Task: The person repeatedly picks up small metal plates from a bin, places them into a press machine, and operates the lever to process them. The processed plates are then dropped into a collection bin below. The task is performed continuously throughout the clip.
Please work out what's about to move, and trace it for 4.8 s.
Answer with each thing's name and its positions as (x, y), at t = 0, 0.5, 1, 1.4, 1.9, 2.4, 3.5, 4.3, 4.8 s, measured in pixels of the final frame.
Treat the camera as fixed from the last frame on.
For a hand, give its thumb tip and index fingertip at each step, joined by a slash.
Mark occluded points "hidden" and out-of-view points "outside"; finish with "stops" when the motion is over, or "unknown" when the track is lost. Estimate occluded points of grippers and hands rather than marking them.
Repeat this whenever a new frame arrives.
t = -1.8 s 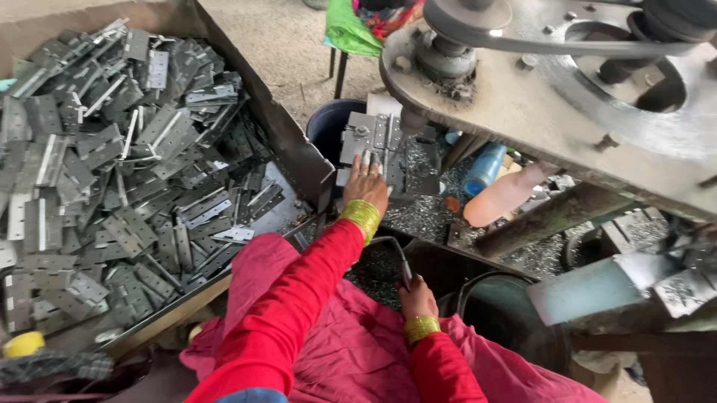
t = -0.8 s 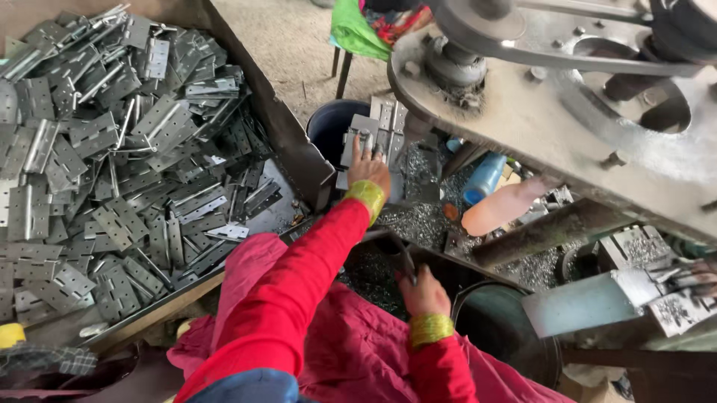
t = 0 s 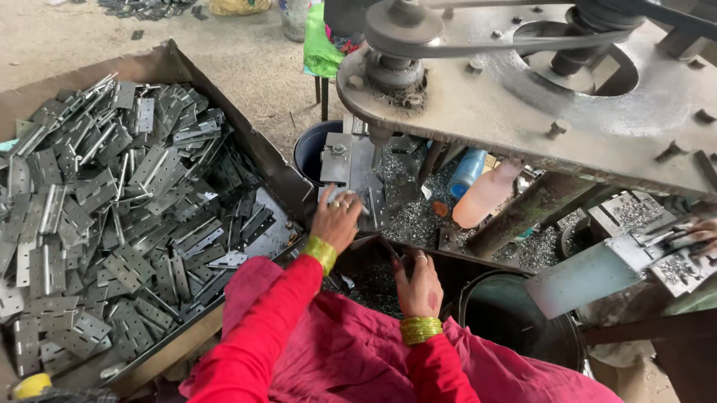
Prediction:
bent metal press lever: (391, 251) (393, 256) (395, 252) (396, 263) (397, 260) (396, 261) (395, 223) (398, 225) (391, 232)
steel hinge plate: (361, 204) (374, 185) (366, 187) (366, 179) (367, 168) (362, 161) (363, 150) stops
left hand: (359, 222)/(359, 204) (375, 199)/(368, 186) (376, 203)/(361, 189) (375, 196)/(365, 192) (375, 188)/(367, 177) (365, 188)/(361, 173) (153, 320)/(146, 320) (151, 314)/(142, 300) (212, 237)/(212, 228)
right hand: (397, 261)/(408, 250) (396, 271)/(407, 261) (391, 272)/(407, 255) (396, 294)/(408, 286) (395, 290)/(409, 287) (398, 289)/(413, 285) (426, 251)/(428, 245) (437, 262)/(438, 254) (414, 257)/(418, 255)

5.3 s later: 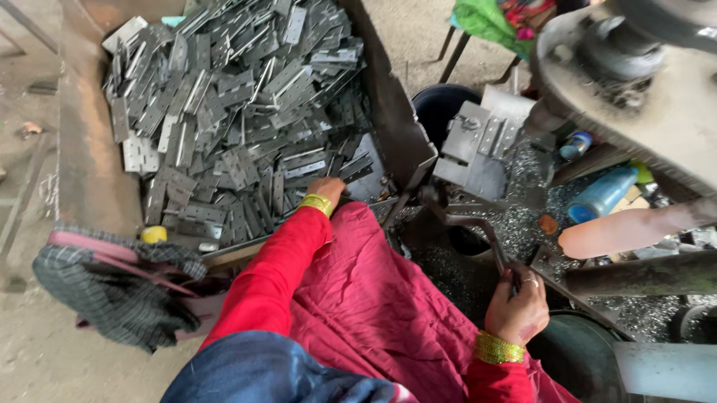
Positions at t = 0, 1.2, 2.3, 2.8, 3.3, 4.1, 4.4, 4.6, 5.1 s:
bent metal press lever: (491, 233) (491, 245) (478, 248) (472, 253) (468, 251) (471, 251) (473, 247) (462, 253) (462, 253)
steel hinge plate: (339, 175) (471, 192) (481, 167) (483, 163) (486, 152) (487, 152) (489, 143) (488, 139) (489, 130)
left hand: (346, 183)/(346, 184) (454, 198)/(454, 177) (479, 187)/(473, 173) (481, 182)/(471, 163) (482, 170)/(478, 149) (475, 177)/(471, 159) (467, 184)/(467, 166) (479, 164)/(476, 149) (483, 153)/(487, 133)
right hand: (509, 272)/(511, 265) (481, 254)/(507, 227) (473, 275)/(483, 277) (466, 277)/(476, 277) (462, 278)/(474, 279) (465, 274)/(474, 277) (468, 270)/(478, 276) (457, 282)/(467, 288) (453, 287)/(464, 291)

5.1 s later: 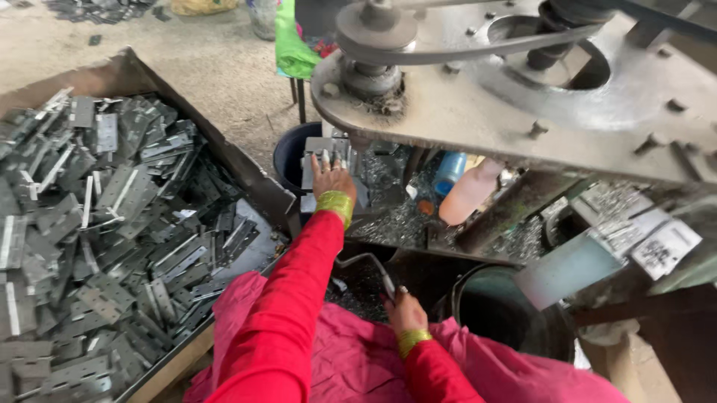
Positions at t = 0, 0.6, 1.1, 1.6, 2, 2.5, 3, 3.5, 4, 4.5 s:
bent metal press lever: (378, 264) (377, 257) (378, 260) (382, 259) (381, 258) (384, 256) (385, 255) (384, 262) (381, 235) (381, 235)
steel hinge plate: (343, 154) (359, 202) (346, 204) (350, 188) (348, 188) (350, 172) (346, 159) (347, 162) (347, 162) hidden
large metal bin of hinges: (110, 241) (110, 241) (110, 241) (110, 241) (110, 241) (110, 241) (110, 241) (110, 241) (110, 241) (29, 299)
left hand: (349, 174)/(345, 156) (356, 208)/(353, 196) (351, 221)/(340, 201) (354, 199)/(344, 186) (355, 203)/(343, 186) (346, 198)/(343, 194) (352, 175)/(346, 159) (331, 214)/(330, 189) (33, 322)/(18, 325) outside
right hand: (385, 299)/(396, 297) (385, 269)/(396, 258) (382, 279)/(399, 260) (384, 285)/(401, 267) (388, 282)/(398, 277) (392, 283)/(401, 280) (391, 284)/(402, 279) (392, 285)/(407, 269) (382, 273)/(406, 238) (383, 279)/(410, 236)

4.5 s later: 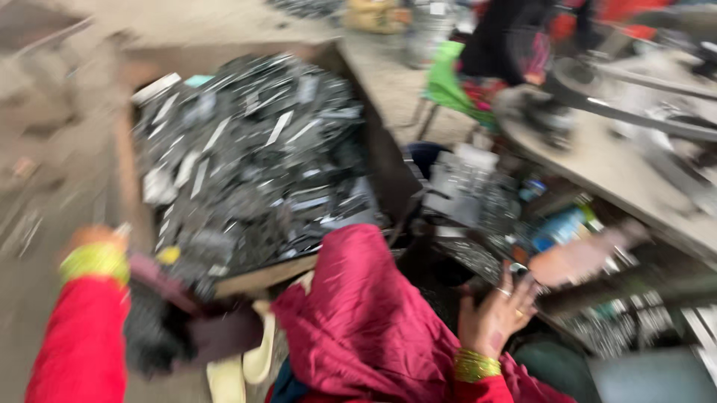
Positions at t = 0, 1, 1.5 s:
left hand: (131, 223)/(109, 241) (141, 223)/(141, 225) (139, 222)/(135, 229)
right hand: (465, 289)/(509, 262) (425, 267)/(444, 249) (417, 274)/(430, 254)

